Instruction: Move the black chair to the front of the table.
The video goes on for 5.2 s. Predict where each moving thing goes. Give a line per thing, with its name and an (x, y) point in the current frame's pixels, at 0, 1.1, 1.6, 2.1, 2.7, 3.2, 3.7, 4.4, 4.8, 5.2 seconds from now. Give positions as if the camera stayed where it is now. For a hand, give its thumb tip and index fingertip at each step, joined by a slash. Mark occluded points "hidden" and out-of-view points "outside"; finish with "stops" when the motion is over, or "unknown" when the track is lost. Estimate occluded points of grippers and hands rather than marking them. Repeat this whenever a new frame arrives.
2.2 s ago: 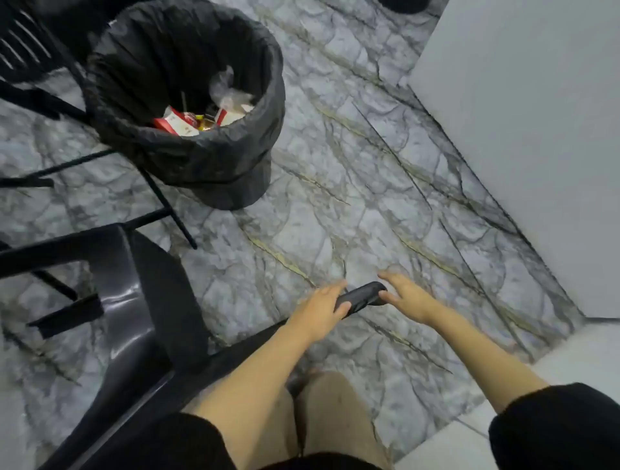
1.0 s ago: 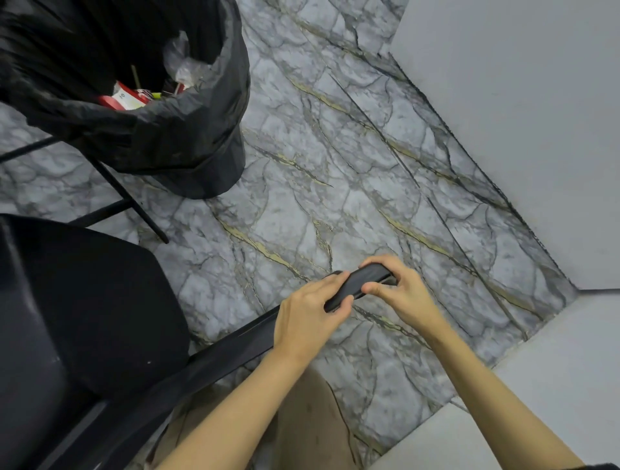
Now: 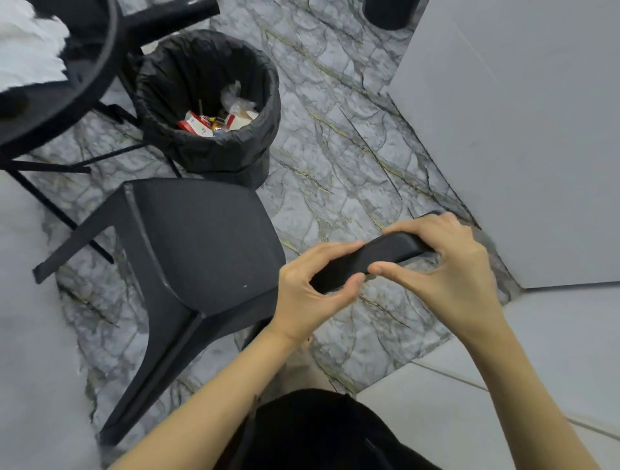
black plastic chair: (228, 281) outside outside outside outside outside outside outside outside outside
left hand: (358, 267)/(358, 238) outside unknown
right hand: (368, 262)/(379, 235) outside/(183, 415) (118, 391)/(147, 320) (113, 349)/(134, 322) outside/(47, 230) outside outside outside/(18, 341) outside/(37, 349) (46, 248)/(78, 237)

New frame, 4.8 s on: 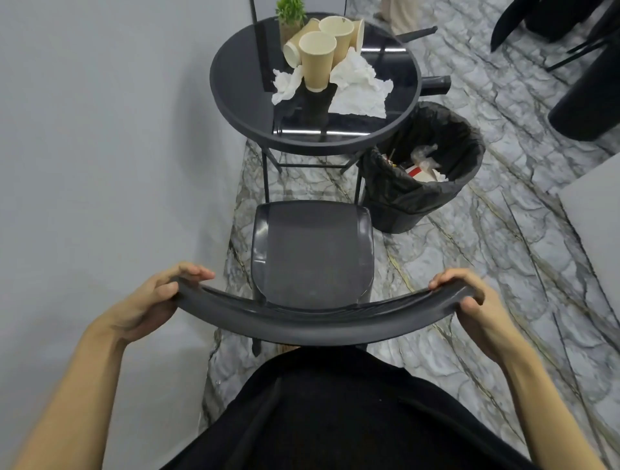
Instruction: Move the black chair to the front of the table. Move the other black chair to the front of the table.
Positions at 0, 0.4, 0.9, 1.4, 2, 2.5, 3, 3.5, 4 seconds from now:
black plastic chair: (313, 286) (332, 274) (332, 274) (332, 274) hidden hidden hidden hidden hidden
left hand: (178, 294)/(203, 278) (293, 216)/(293, 202) (402, 231)/(400, 214) (511, 258)/(509, 238) (614, 249)/(599, 232) outside/(606, 144) (616, 71)/(602, 67) (576, 10)/(560, 11) outside
right hand: (459, 300)/(435, 282) (405, 222)/(402, 221) (435, 238)/(454, 230) (537, 274)/(549, 262) outside outside outside (599, 12)/(593, 14) outside

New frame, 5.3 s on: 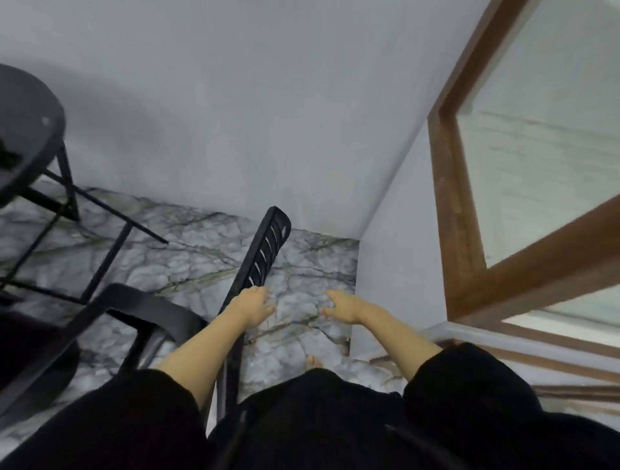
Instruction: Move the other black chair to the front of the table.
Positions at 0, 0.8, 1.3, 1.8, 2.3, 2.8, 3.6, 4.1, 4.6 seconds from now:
black plastic chair: (189, 334) (189, 334) (189, 334) (204, 319) (206, 319) (203, 279) (194, 301) (175, 378) (175, 453)
left hand: (274, 302)/(265, 287) (243, 216)/(230, 216) (259, 210)/(248, 214) (267, 215)/(257, 215) (266, 215)/(259, 216) (255, 160)/(248, 168) (233, 177)/(218, 172) (181, 338)/(156, 330) outside
right hand: (318, 309)/(322, 290) (279, 199)/(275, 193) (269, 193)/(268, 195) (265, 209)/(262, 214) (265, 211)/(265, 215) (255, 158)/(248, 156) (234, 172)/(220, 165) (241, 246)/(206, 260) (245, 314)/(213, 336)

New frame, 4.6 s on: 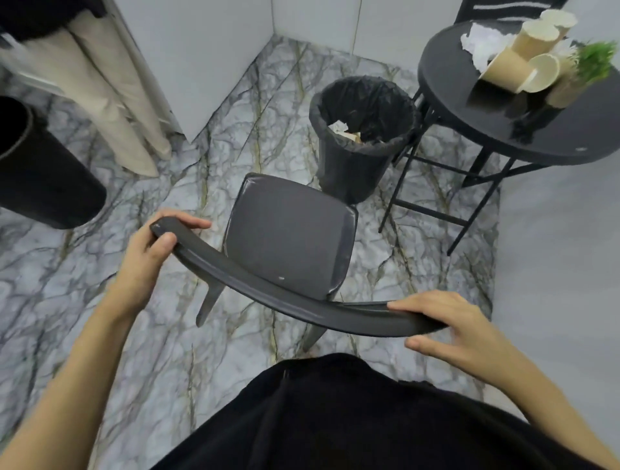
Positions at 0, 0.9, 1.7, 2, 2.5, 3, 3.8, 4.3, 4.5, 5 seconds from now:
black plastic chair: (286, 271) (278, 273) hidden hidden hidden (479, 226) (467, 223) (452, 251) (451, 252) (413, 257)
left hand: (180, 230)/(204, 224) (139, 216)/(169, 217) unknown
right hand: (403, 340)/(382, 307) (419, 312)/(392, 282) unknown

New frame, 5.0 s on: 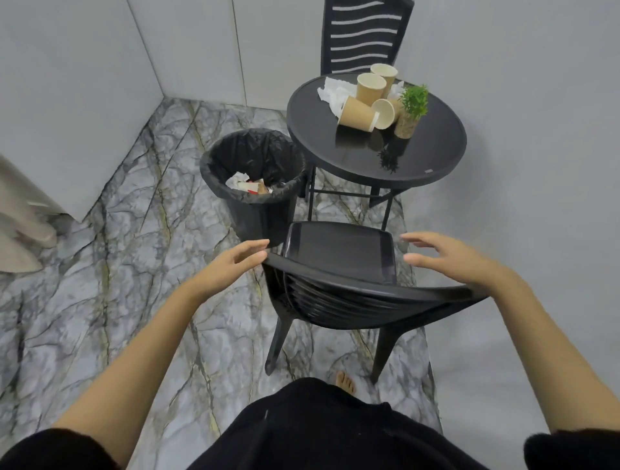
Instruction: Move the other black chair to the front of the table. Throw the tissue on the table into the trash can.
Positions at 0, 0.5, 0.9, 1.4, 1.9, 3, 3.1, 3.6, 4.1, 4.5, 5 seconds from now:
large white tissue: (335, 94) (335, 94) (335, 94) (335, 94) (335, 94) (335, 94) (335, 94) (335, 94) (342, 93) (341, 86) (376, 58)
left hand: (267, 250)/(275, 240) (184, 260)/(178, 239) (120, 207)/(109, 193) (105, 134)/(103, 129) (136, 78)/(140, 77) (304, 35)/(315, 40) (309, 38)/(321, 45) (332, 59)/(343, 67) (339, 82)/(348, 88) (345, 79)/(344, 81) (376, 56)/(381, 55)
right hand: (402, 257)/(396, 238) (226, 230)/(231, 211) (165, 191)/(174, 176) (140, 132)/(152, 126) (155, 79)/(168, 81) (305, 39)/(317, 47) (309, 43)/(321, 52) (330, 65)/(340, 70) (333, 92)/(342, 98) (336, 84)/(338, 88) (370, 62)/(373, 63)

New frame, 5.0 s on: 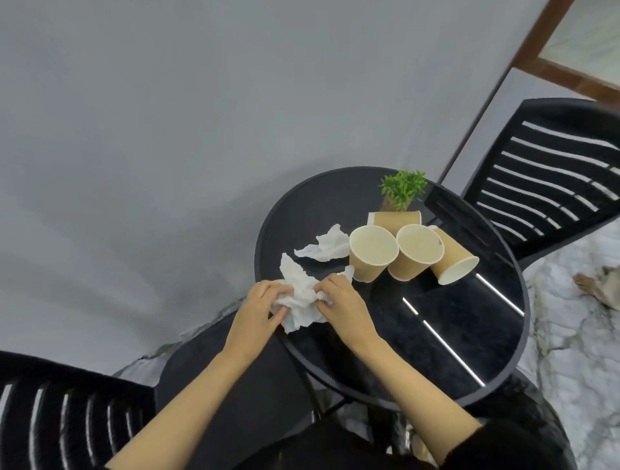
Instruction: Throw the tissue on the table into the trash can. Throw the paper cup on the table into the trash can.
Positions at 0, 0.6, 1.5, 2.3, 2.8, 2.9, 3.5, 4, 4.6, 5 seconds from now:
large white tissue: (304, 295) (310, 247) (332, 268) (389, 223) (498, 365) (498, 391) (423, 443) stops
small crumpled white tissue: (326, 245) (330, 256) (334, 267) (391, 228) (497, 371) (497, 396) (421, 450) stops
brown paper cup: (371, 253) (371, 253) (371, 253) (371, 253) (371, 253) (371, 253) (371, 253) (371, 253) (369, 368) (354, 347)
left hand: (285, 306)/(292, 291) (299, 247)/(304, 234) (323, 252)/(323, 247) (393, 224)/(390, 215) (565, 392)/(566, 382) (574, 419)/(576, 409) (536, 431)/(549, 408) (454, 397)/(465, 369) (416, 395)/(397, 344) (384, 365)/(382, 321)
right hand: (323, 300)/(318, 295) (317, 239)/(316, 231) (335, 255)/(331, 252) (403, 221)/(405, 217) (576, 396)/(577, 395) (585, 425)/(587, 426) (541, 436)/(551, 415) (485, 375)/(491, 350) (450, 340)/(454, 317) (442, 294)/(447, 273)

